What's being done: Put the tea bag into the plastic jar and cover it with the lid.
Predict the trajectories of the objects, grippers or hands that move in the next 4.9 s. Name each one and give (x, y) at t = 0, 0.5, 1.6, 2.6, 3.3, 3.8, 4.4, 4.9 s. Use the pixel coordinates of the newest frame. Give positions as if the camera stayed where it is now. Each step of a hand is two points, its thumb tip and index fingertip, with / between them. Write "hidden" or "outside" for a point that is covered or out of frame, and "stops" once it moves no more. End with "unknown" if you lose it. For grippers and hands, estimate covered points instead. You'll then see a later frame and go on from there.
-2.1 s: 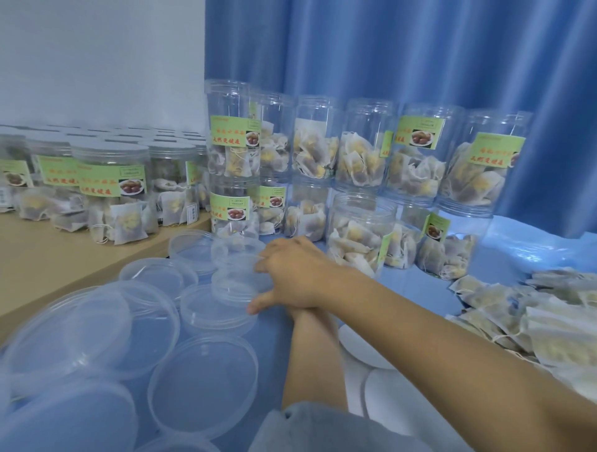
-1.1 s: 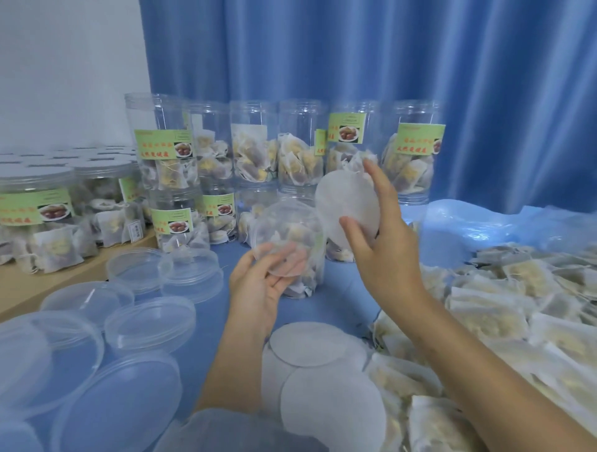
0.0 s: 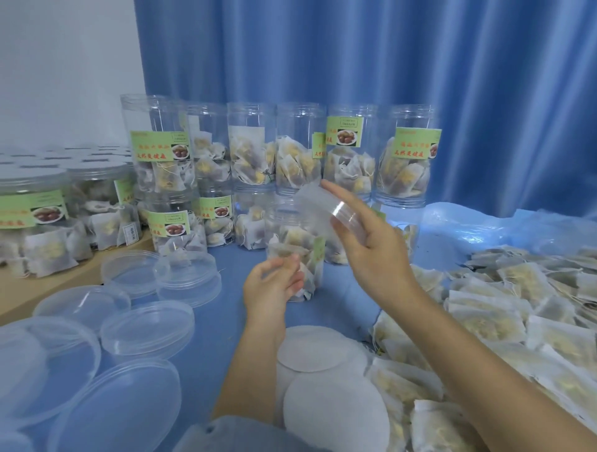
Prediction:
clear plastic jar with green label: (297, 256) (295, 251) (306, 255) (314, 248) (349, 221) (74, 194) outside outside
clear plastic lid: (331, 212) (292, 203) (360, 252) (341, 219) (355, 170) (73, 112) outside outside
white round seal liner: (328, 211) (291, 199) (364, 252) (343, 215) (357, 163) (74, 104) outside outside
left hand: (296, 256)/(288, 258) (285, 263)/(268, 244) (272, 245)/(263, 239) (266, 237)/(286, 242) (361, 248)/(350, 217) (59, 226)/(55, 167) outside outside
right hand: (332, 220)/(320, 185) (264, 236)/(275, 191) (346, 277)/(340, 215) (350, 265)/(362, 189) (339, 213)/(349, 194) outside/(75, 149) outside outside

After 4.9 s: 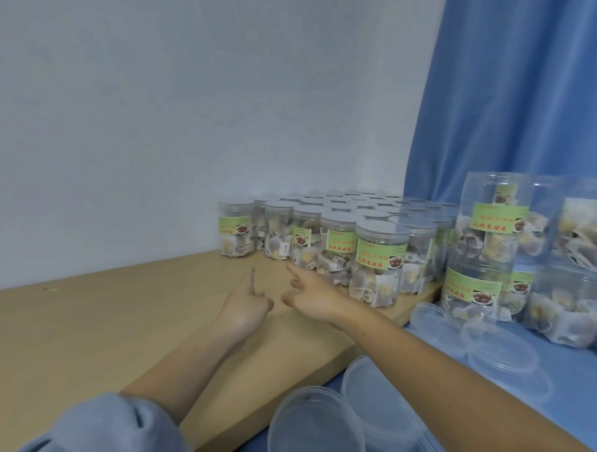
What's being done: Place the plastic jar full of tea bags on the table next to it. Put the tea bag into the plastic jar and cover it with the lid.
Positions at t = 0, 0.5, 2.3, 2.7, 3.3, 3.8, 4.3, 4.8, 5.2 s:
clear plastic jar with green label: (494, 219) (494, 219) (494, 219) (520, 209) outside outside outside outside outside
left hand: (271, 301)/(252, 264) (463, 286)/(467, 266) (551, 320)/(523, 300) (542, 332)/(518, 312) outside outside outside outside outside
right hand: (281, 294)/(287, 258) (458, 256)/(435, 247) (477, 212)/(530, 165) (512, 213)/(558, 174) outside outside outside outside outside

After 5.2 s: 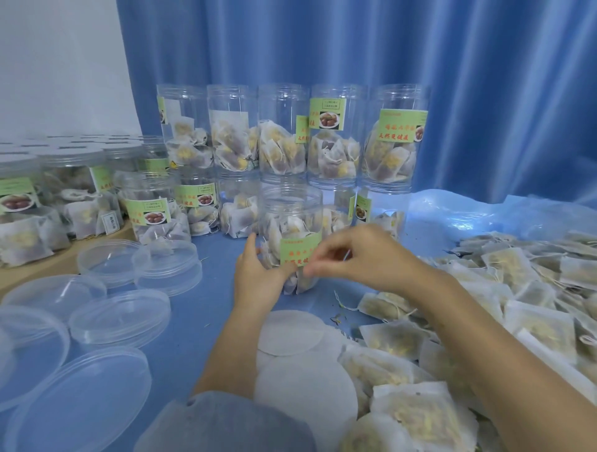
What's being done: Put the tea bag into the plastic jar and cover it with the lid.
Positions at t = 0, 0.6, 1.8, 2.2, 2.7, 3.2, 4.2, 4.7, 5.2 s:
clear plastic jar with green label: (291, 239) (285, 228) (285, 228) (285, 228) (285, 228) (285, 228) (289, 240) (288, 239) (269, 229)
clear plastic lid: (120, 316) (120, 316) (106, 307) (155, 288) (228, 259) (272, 235) (281, 175) (282, 195) (307, 200)
white round seal liner: (290, 333) (291, 326) hidden hidden (235, 257) (272, 232) (282, 172) (282, 189) (310, 197)
left hand: (297, 262)/(256, 228) (258, 252)/(250, 246) unknown
right hand: (301, 272)/(308, 271) (277, 334)/(299, 293) (106, 310)/(131, 306) unknown

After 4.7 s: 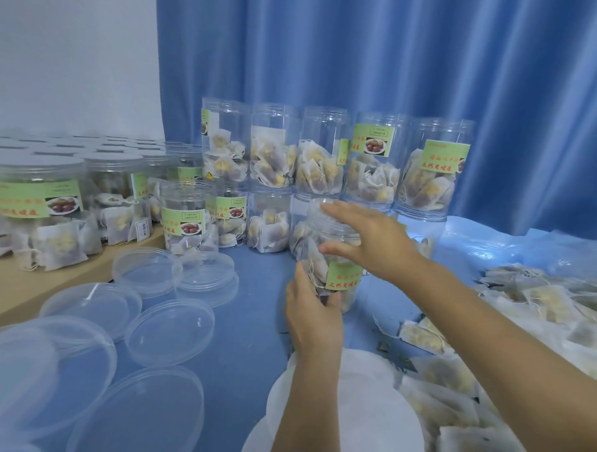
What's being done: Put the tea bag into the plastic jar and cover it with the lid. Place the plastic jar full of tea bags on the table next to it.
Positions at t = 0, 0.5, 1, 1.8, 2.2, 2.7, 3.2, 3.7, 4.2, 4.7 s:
clear plastic jar with green label: (333, 261) (325, 253) (326, 263) (333, 255) (365, 231) (343, 222) (94, 208) outside outside outside
clear plastic lid: (336, 218) (369, 230) (376, 255) (359, 227) (365, 197) (352, 192) (114, 158) outside outside outside
white round seal liner: (337, 212) (372, 228) (380, 254) (361, 222) (366, 191) (354, 186) (118, 149) outside outside outside
left hand: (337, 290)/(300, 259) (287, 251)/(293, 247) (283, 256)/(288, 255) (279, 252)/(310, 251) (380, 271)/(350, 219) (378, 262)/(368, 212) (89, 277)/(77, 169) outside outside (35, 220)/(50, 204)
right hand: (318, 247)/(321, 201) (383, 233)/(384, 204) (401, 301)/(378, 221) (375, 286)/(380, 196) (376, 247)/(439, 172) (378, 233)/(391, 182) outside/(98, 121) outside outside (8, 186)/(16, 186)

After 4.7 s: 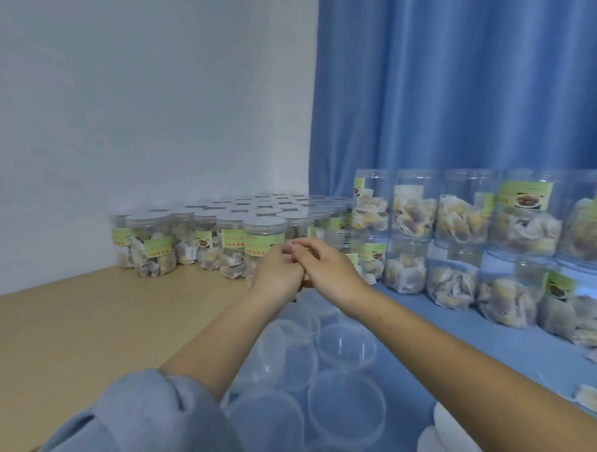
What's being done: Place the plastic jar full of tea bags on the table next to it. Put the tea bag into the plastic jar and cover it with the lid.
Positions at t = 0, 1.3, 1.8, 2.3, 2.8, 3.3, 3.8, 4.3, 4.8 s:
clear plastic jar with green label: (343, 253) (343, 253) (345, 261) (374, 253) (483, 291) (495, 315) (498, 316) (504, 318) (504, 325)
white tea bag: outside outside outside outside outside outside (547, 305) hidden hidden
left hand: (300, 262)/(301, 253) (398, 289)/(399, 286) unknown
right hand: (293, 245)/(288, 243) (400, 270)/(397, 252) (346, 269)/(356, 246) (378, 258)/(385, 246) (499, 292)/(515, 265) (575, 385)/(563, 377) (539, 297)/(548, 281) (524, 297)/(528, 255) (504, 318)/(495, 273)

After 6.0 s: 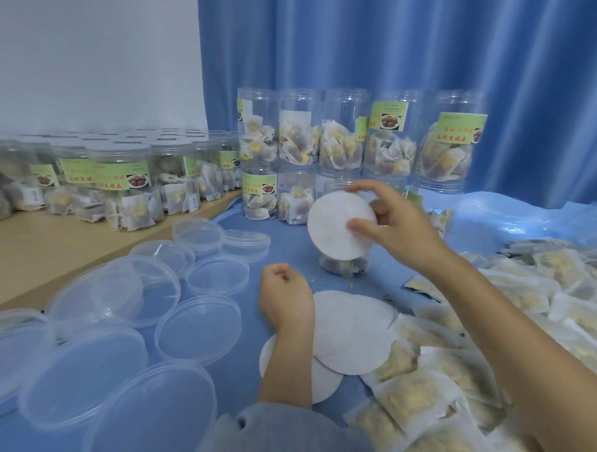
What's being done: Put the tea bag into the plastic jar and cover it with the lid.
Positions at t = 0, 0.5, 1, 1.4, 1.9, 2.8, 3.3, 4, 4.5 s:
clear plastic jar with green label: (344, 256) (344, 256) (344, 256) (344, 256) (344, 256) (347, 228) (361, 215) (376, 229) (380, 231)
clear plastic lid: (217, 277) (217, 277) (235, 248) (293, 246) (320, 237) (406, 198) (397, 198) (416, 220) (423, 226)
white round seal liner: (341, 226) (293, 237) (250, 247) (328, 223) (323, 237) (408, 197) (399, 196) (421, 219) (427, 226)
right hand: (349, 223)/(344, 200) (234, 273)/(220, 248) (256, 256)/(264, 256) (333, 218)/(323, 195) (322, 225)/(338, 179) (409, 207)/(405, 172) (379, 209)/(393, 171) (407, 265)/(403, 186) (417, 204)/(413, 195)

